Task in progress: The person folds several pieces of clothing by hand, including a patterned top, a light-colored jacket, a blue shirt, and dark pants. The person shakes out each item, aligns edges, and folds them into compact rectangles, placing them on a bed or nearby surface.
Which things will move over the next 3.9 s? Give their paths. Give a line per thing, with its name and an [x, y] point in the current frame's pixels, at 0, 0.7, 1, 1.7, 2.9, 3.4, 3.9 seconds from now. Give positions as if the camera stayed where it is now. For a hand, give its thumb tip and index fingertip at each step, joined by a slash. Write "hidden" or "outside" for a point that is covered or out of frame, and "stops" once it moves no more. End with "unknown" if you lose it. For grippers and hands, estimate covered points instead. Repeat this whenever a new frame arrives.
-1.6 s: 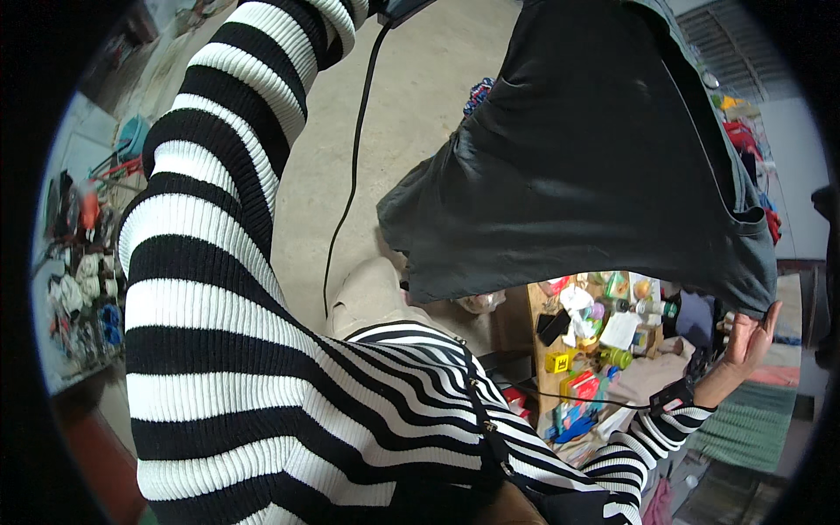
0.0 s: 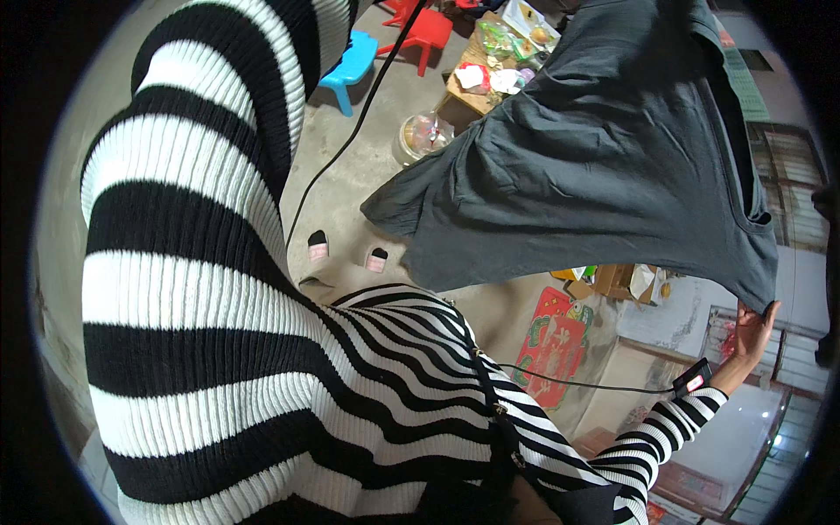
dark gray T-shirt: [597, 177] [662, 167] [641, 145] [548, 180] [543, 119] [541, 126] [432, 202]
right hand: [776, 301]/[764, 281] [762, 347]/[743, 329] [678, 231]/[679, 205] [651, 197]/[635, 192] [658, 166]/[650, 166] [642, 186]/[637, 169] [499, 286]/[493, 270]

